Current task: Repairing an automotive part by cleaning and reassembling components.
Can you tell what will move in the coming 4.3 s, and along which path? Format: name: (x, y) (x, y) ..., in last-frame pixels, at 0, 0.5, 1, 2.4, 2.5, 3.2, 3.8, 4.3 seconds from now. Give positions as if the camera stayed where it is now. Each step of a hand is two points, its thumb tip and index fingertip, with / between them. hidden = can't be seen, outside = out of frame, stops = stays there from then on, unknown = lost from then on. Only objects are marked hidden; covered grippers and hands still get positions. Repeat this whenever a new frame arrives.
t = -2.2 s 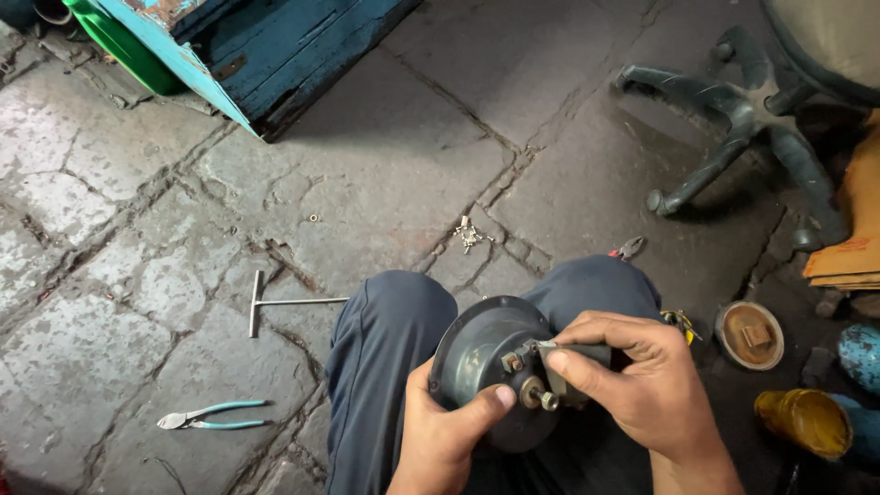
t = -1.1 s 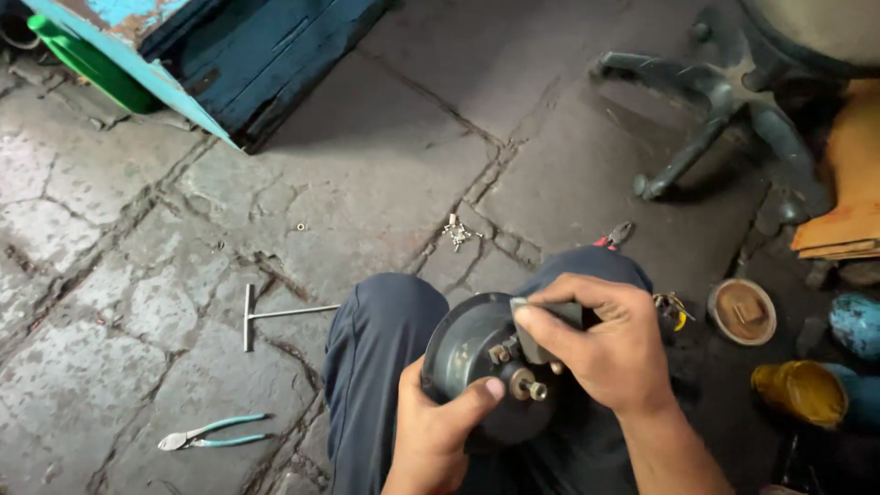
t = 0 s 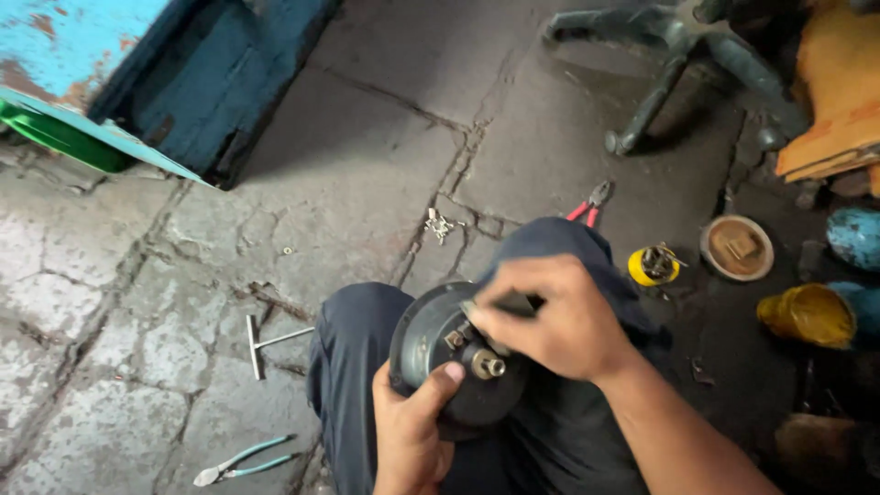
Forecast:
folded gray sandpaper: (500, 308) (510, 306) (497, 302) (506, 316) (510, 302) (495, 305) (494, 300) (559, 317)
right hand: (481, 315)/(483, 309) (479, 307)/(482, 302) (481, 312)/(486, 305) (481, 314)/(486, 315) (480, 312)/(483, 314) (477, 312)/(481, 307) (476, 312)/(480, 305) (538, 312)/(538, 312)

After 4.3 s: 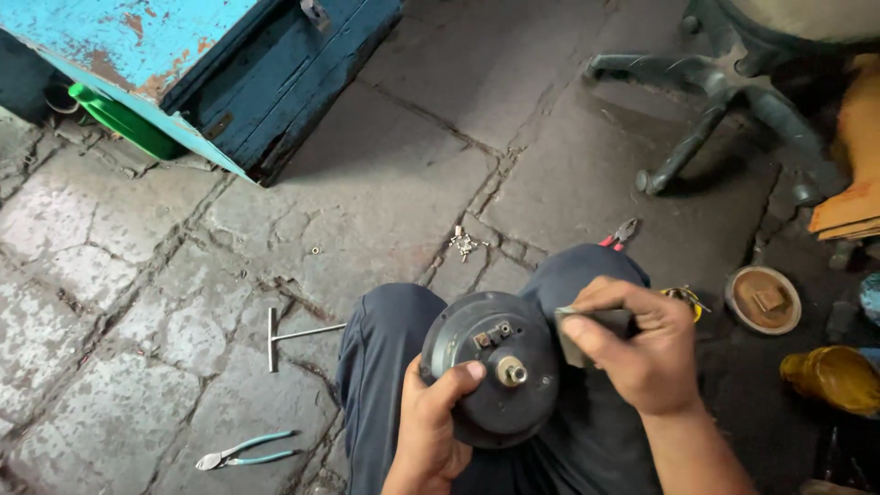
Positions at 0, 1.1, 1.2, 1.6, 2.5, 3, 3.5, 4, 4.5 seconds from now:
round black metal horn housing: (490, 368) (483, 373) (480, 371) (362, 309) (416, 341) (439, 371) (385, 321) (373, 372) (440, 412)
folded gray sandpaper: (591, 330) (566, 363) (587, 361) (486, 325) hidden hidden hidden hidden hidden
left hand: (475, 369)/(479, 339) (472, 376)/(477, 343) (470, 382)/(475, 345) (406, 362)/(382, 298) (447, 374)/(436, 340) (418, 324)/(424, 328) (380, 299)/(376, 290) (333, 342)/(326, 345) (320, 393)/(367, 370)
right hand: (570, 324)/(571, 323) (537, 358)/(543, 352) (557, 352)/(558, 347) (476, 329)/(479, 320) (443, 326)/(435, 331) (474, 306)/(468, 315) (613, 476)/(605, 456) (608, 342)/(622, 339) (615, 328)/(611, 322)

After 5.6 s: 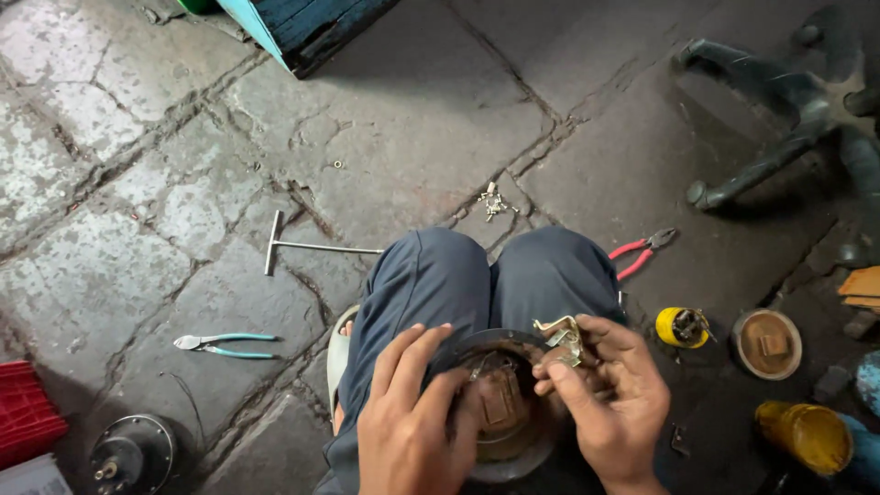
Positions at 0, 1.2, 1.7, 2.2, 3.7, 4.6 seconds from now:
round black metal horn housing: (495, 404) (506, 381) (509, 383) (507, 384) (499, 382) (498, 381)
small metal contact bracket assembly: (564, 341) (519, 252) (521, 255) (542, 279) (491, 358) (491, 356)
left hand: (476, 390)/(462, 373) (484, 402)/(442, 365) (487, 428)/(439, 363) (454, 404)/(430, 331) (484, 372)/(481, 382) (484, 366)/(475, 377)
right hand: (559, 365)/(580, 320) (538, 265)/(516, 230) (536, 269)/(517, 236) (548, 300)/(539, 263) (526, 358)/(530, 357) (527, 362)/(530, 360)

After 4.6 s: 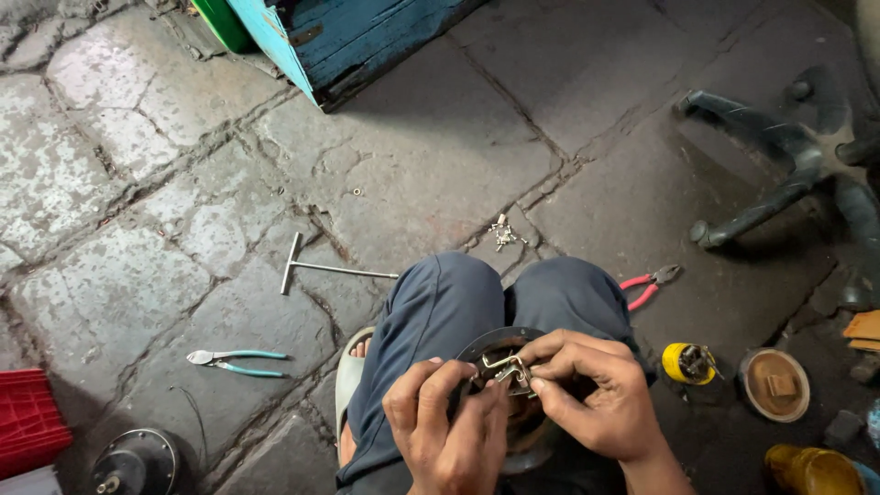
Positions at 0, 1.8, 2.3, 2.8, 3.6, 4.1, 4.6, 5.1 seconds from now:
round black metal horn housing: (512, 397) hidden hidden (425, 451) (505, 432) (474, 444) (363, 400) (391, 404)
small metal contact bracket assembly: (506, 373) hidden hidden (399, 462) (487, 397) (457, 412) (336, 375) (367, 385)
right hand: (540, 382)/(542, 380) (553, 250)/(551, 249) (590, 336)/(591, 335) (538, 317)/(545, 327) (556, 441)/(552, 414) (727, 439)/(725, 419) outside outside

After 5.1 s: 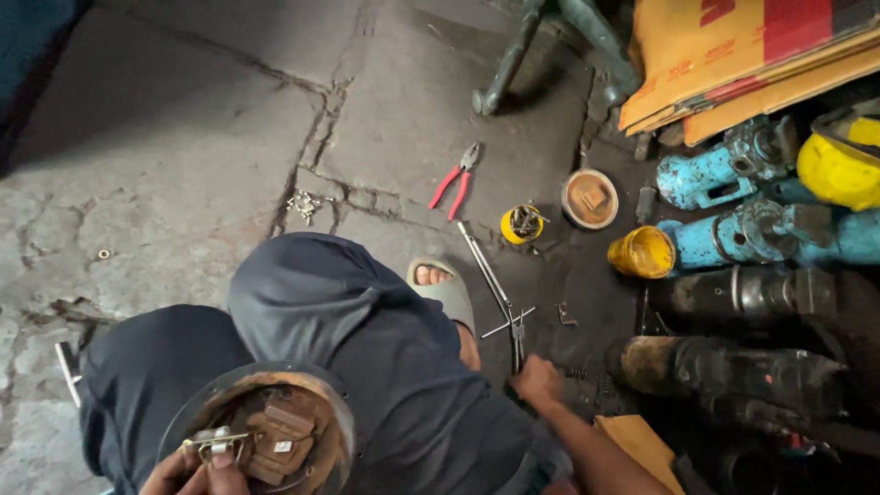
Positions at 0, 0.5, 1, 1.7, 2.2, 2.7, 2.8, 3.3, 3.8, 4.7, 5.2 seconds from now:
round black metal horn housing: (259, 440) (308, 424) (268, 445) (264, 451) (259, 462) (257, 462) (257, 465) (244, 480) (238, 489) (242, 489) (251, 475)
small metal contact bracket assembly: (217, 443) (273, 421) (232, 437) (230, 438) (233, 448) (248, 440) (252, 444) (235, 455) (246, 453) (246, 470) (264, 487)
dark long-nose pliers: (517, 344) (506, 285) hidden hidden hidden hidden hidden hidden hidden hidden hidden
left hand: (223, 444)/(214, 441) (271, 430)/(259, 449) (235, 449)/(214, 470) (230, 455)/(216, 475) (236, 460)/(217, 480) (237, 464)/(212, 474) (235, 468)/(210, 476) (235, 474)/(207, 480) (227, 484)/outside (225, 491)/outside outside
right hand: (516, 378)/(529, 368) (500, 314)/(508, 314) (375, 257)/(381, 258) (400, 354)/(387, 343) (284, 462)/(261, 411) (296, 446)/(286, 425) (308, 448)/(298, 427) (272, 453)/(254, 430) (289, 444)/(275, 412) (291, 463)/(270, 437) (314, 463)/(289, 455)

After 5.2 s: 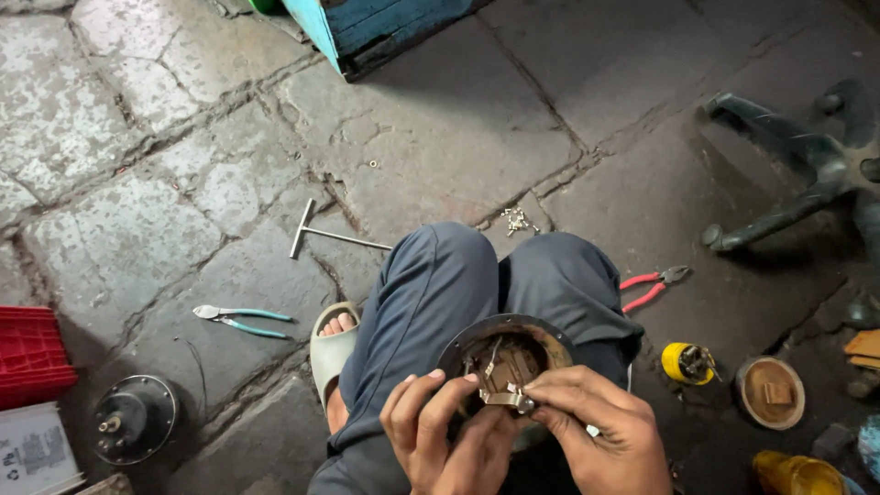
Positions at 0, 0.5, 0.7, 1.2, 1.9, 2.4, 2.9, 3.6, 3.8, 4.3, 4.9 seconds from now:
round black metal horn housing: (507, 382) (503, 378) (502, 380) (513, 378) (513, 378) (510, 381) (510, 387) (499, 352) (494, 358) (503, 362) (502, 363)
small metal contact bracket assembly: (505, 397) (522, 413) (527, 421) (525, 433) (532, 406) (532, 372) (513, 358) (526, 289) (519, 304) (525, 306) (496, 330)
left hand: (506, 410)/(495, 405) (506, 415)/(492, 413) (503, 428)/(479, 427) (507, 403)/(517, 390) (467, 388)/(469, 368) (476, 394)/(462, 373) (493, 383)/(484, 373) (486, 345)/(478, 342) (488, 345)/(479, 338) (491, 356)/(469, 346) (488, 354)/(474, 343)
right hand: (537, 410)/(531, 390) (564, 427)/(542, 417) (561, 435)/(545, 430) (559, 429)/(558, 406) (555, 415)/(552, 399) (558, 393)/(553, 371) (537, 376)/(535, 355) (547, 308)/(537, 299) (540, 321)/(537, 306) (545, 325)/(543, 308) (516, 344)/(510, 331)

